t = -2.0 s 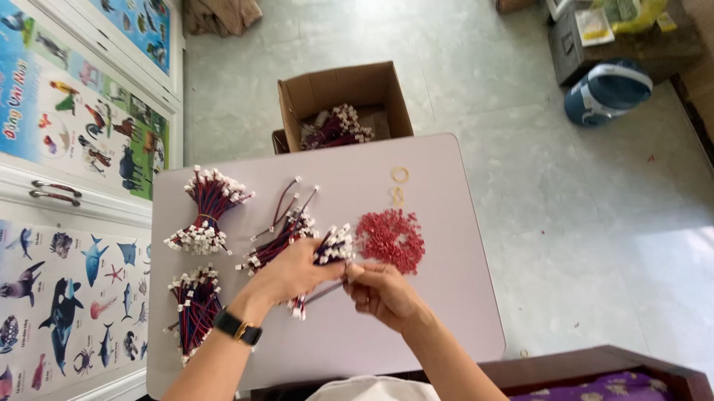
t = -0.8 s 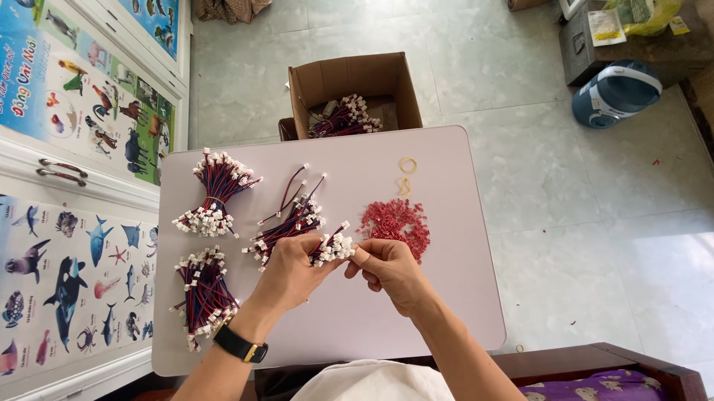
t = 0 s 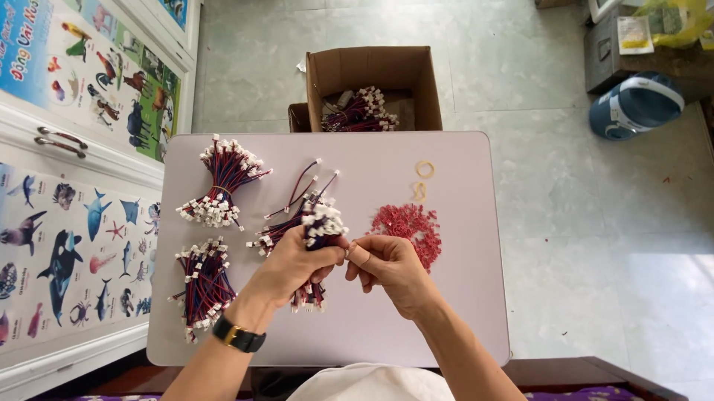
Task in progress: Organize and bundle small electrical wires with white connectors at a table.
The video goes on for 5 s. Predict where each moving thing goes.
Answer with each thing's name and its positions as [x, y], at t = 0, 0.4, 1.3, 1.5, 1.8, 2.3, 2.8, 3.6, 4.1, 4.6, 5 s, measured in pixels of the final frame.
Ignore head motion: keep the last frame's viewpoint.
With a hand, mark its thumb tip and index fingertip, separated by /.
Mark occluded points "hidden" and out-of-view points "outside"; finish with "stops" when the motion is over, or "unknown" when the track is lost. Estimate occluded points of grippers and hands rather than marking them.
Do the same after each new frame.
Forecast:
bunch of red and blue wires with white connectors: [319, 243] [281, 212] [365, 225] [357, 234] [357, 271] [349, 267] [349, 273] [304, 278] [367, 222] [348, 236] [346, 249]
single wire with white connectors: [299, 180] [299, 180] [436, 226] [390, 278] [377, 271] [373, 264] [368, 267] hidden hidden hidden hidden
single wire with white connectors: [321, 193] [321, 193] [321, 193] [321, 193] [321, 193] [321, 193] [321, 193] [321, 193] [334, 189] [378, 183] [377, 247]
left hand: [346, 257]/[338, 251] [303, 223]/[298, 223] [371, 226]/[359, 230] [378, 240]/[363, 250] [379, 281]/[371, 281] [371, 276]/[368, 276] [367, 281]/[358, 288] [334, 275]/[322, 290] [377, 230]/[368, 232] [371, 241]/[362, 238] [365, 251]/[359, 256]
right hand: [349, 248]/[345, 255] [304, 219]/[300, 228] [458, 224]/[455, 215] [414, 263]/[409, 257] [389, 269]/[378, 272] [389, 264]/[380, 260] [378, 265]/[374, 270] [355, 192]/[348, 177] [357, 177]/[351, 179] [408, 180]/[408, 175] [373, 252]/[375, 238]

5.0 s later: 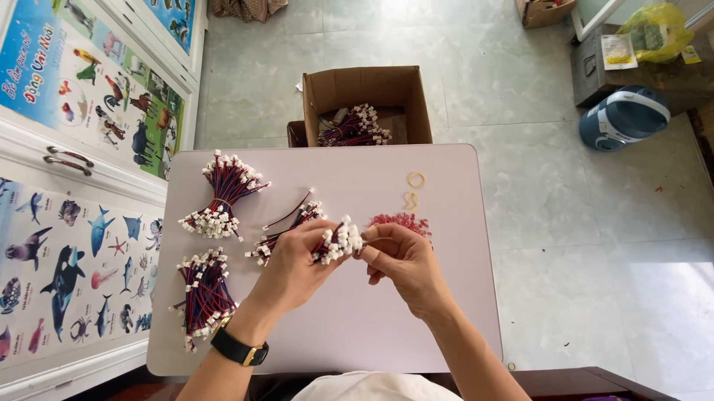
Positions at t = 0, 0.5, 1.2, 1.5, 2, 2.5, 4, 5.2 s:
bunch of red and blue wires with white connectors: [334, 246] [326, 256] [296, 253] [273, 267] [363, 215] [355, 234] [346, 265] [278, 208]
single wire with white connectors: [364, 245] [356, 257] [326, 255] hidden hidden hidden hidden hidden
single wire with white connectors: [291, 214] [291, 214] [291, 214] [293, 207] [409, 164] [375, 298] [366, 272] hidden
left hand: [352, 248]/[346, 253] [354, 263]/[339, 273] [329, 254]/[314, 273] [295, 257]/[297, 271] [375, 223]/[359, 227] [359, 246]/[349, 243] [365, 272]/[341, 288] [299, 206]/[287, 217]
right hand: [361, 250]/[364, 237] [358, 253]/[354, 256] [329, 253]/[327, 253] [315, 181]/[308, 184] [447, 184]/[444, 178] [404, 279]/[398, 280] [370, 266]/[368, 271] [306, 200]/[302, 196]

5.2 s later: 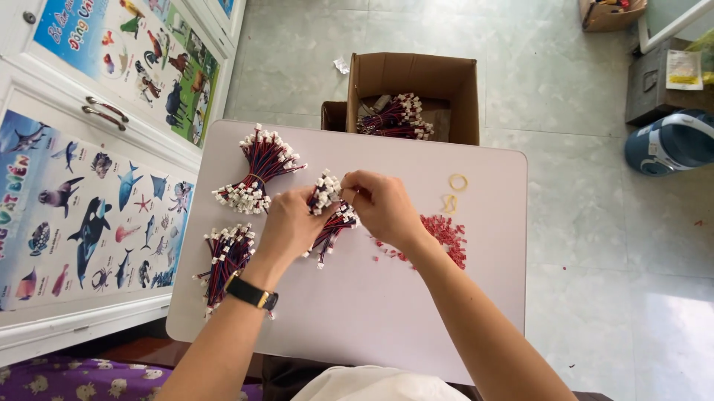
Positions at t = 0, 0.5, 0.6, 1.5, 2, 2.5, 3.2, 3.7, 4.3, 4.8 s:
bunch of red and blue wires with white connectors: [318, 200] [268, 205] [268, 226] [382, 268] [377, 278] [385, 278] [296, 258] [351, 246] [361, 241] [376, 286]
single wire with white connectors: [345, 198] [319, 225] [324, 230] [388, 289] [400, 286] [404, 284] hidden hidden hidden hidden
single wire with white connectors: hidden hidden hidden hidden hidden hidden hidden [371, 215] [427, 250] [393, 303]
left hand: [341, 202]/[326, 211] [311, 188]/[290, 223] [308, 212]/[294, 236] [406, 277]/[393, 281] [400, 292]/[372, 302] [409, 293]/[387, 299] [319, 249]/[320, 259] [370, 254]/[360, 252] [387, 249]/[368, 254] [401, 299]/[387, 293]
right hand: [349, 197]/[345, 192] [342, 246]/[342, 237] [349, 237]/[347, 229] [405, 278]/[399, 280] [410, 285]/[413, 266] [409, 280]/[402, 280] [376, 233]/[375, 226] [375, 217]/[374, 214] [455, 244]/[449, 241] [404, 293]/[399, 295]

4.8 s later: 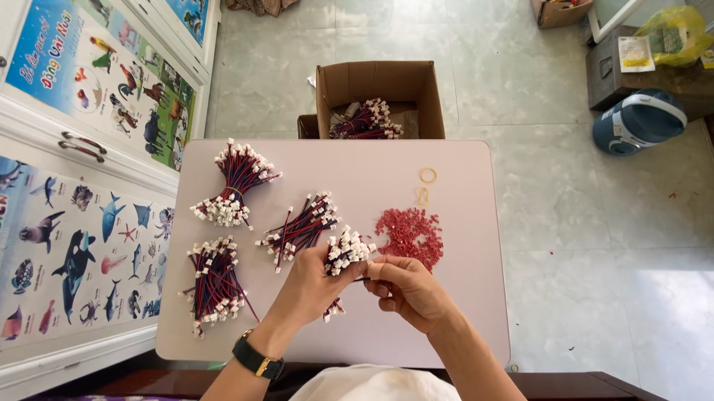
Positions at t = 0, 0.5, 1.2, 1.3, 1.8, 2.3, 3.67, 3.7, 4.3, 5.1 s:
bunch of red and blue wires with white connectors: [341, 263] [329, 257] [334, 257] [326, 256] [239, 267] [320, 233] [341, 269] [342, 269] [343, 264] [308, 278]
single wire with white connectors: [361, 278] [362, 263] [363, 260] [355, 261] hidden hidden hidden hidden hidden hidden
single wire with white connectors: [283, 232] [283, 232] [283, 232] [283, 232] [283, 232] [364, 211] [362, 269] [363, 270] [364, 270] hidden
left hand: [366, 271]/[354, 268] [352, 263]/[338, 273] [359, 268]/[337, 280] [358, 265]/[333, 277] [258, 258]/[267, 265] [337, 237]/[327, 238] [366, 269]/[348, 282] [366, 269]/[348, 283] [358, 269]/[347, 280] [330, 280]/[327, 280]
right hand: [370, 267]/[367, 271] [371, 263]/[365, 250] [367, 255]/[363, 264] [359, 256]/[357, 266] [286, 195]/[271, 187] [391, 200]/[386, 195] [368, 263]/[362, 262] [367, 263]/[362, 262] [369, 264]/[367, 267] [337, 267]/[334, 271]

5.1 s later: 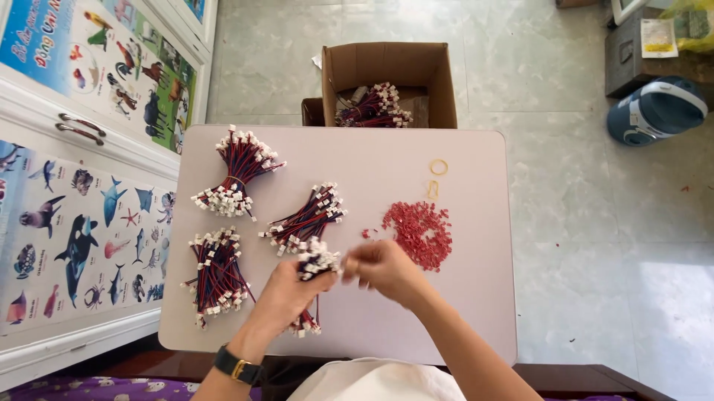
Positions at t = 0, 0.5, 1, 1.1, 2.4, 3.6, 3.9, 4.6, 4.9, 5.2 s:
bunch of red and blue wires with white connectors: [312, 276] [282, 243] [355, 211] [374, 212] [346, 271] [341, 273] [367, 278] [378, 292] [349, 281] [197, 274]
single wire with white connectors: hidden [323, 213] [417, 275] [411, 279] [376, 280] [377, 276] hidden hidden hidden hidden
left hand: [335, 280]/[331, 279] [307, 238]/[288, 251] [364, 220]/[364, 223] [378, 220]/[375, 218] [363, 291]/[361, 277] [373, 292]/[371, 284] [398, 308]/[389, 269] [332, 269]/[344, 211] [308, 330]/[279, 259] [174, 281]/[164, 281]
right hand: [343, 267]/[339, 271] [337, 212]/[340, 206] [454, 246]/[444, 244] [446, 265]/[439, 257] [383, 283]/[376, 270] [388, 269]/[380, 250] [352, 325]/[348, 289] [346, 310]/[341, 298] [287, 280]/[282, 283] [228, 294]/[230, 279]

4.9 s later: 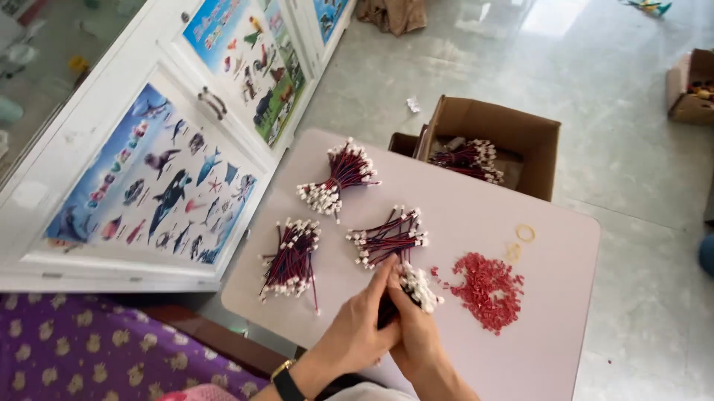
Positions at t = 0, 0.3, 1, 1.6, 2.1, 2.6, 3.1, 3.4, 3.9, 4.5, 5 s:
bunch of red and blue wires with white connectors: [402, 299] [264, 240] [293, 245] stops
single wire with white connectors: hidden hidden hidden [400, 193] [507, 220] [527, 266] [488, 282] [487, 285] [472, 283] [460, 291] [466, 289]
left hand: [396, 326]/[392, 252] [279, 239]/[266, 236] [306, 217]/[285, 219] [368, 221]/[372, 218] [436, 258]/[432, 257] [450, 265]/[455, 258] [489, 280]/[493, 248] [492, 291]/[507, 275] [493, 297]/[498, 291] [477, 304]/[484, 299] [474, 302]/[485, 296]
right hand: [386, 274]/[375, 275] [325, 267]/[320, 255] [396, 204]/[387, 200] [405, 187]/[405, 181] [534, 237]/[534, 228] [545, 294]/[542, 280] [491, 287]/[480, 283] [494, 287]/[484, 289] [494, 296]/[495, 287] [477, 297]/[468, 303] [478, 296]/[469, 302]

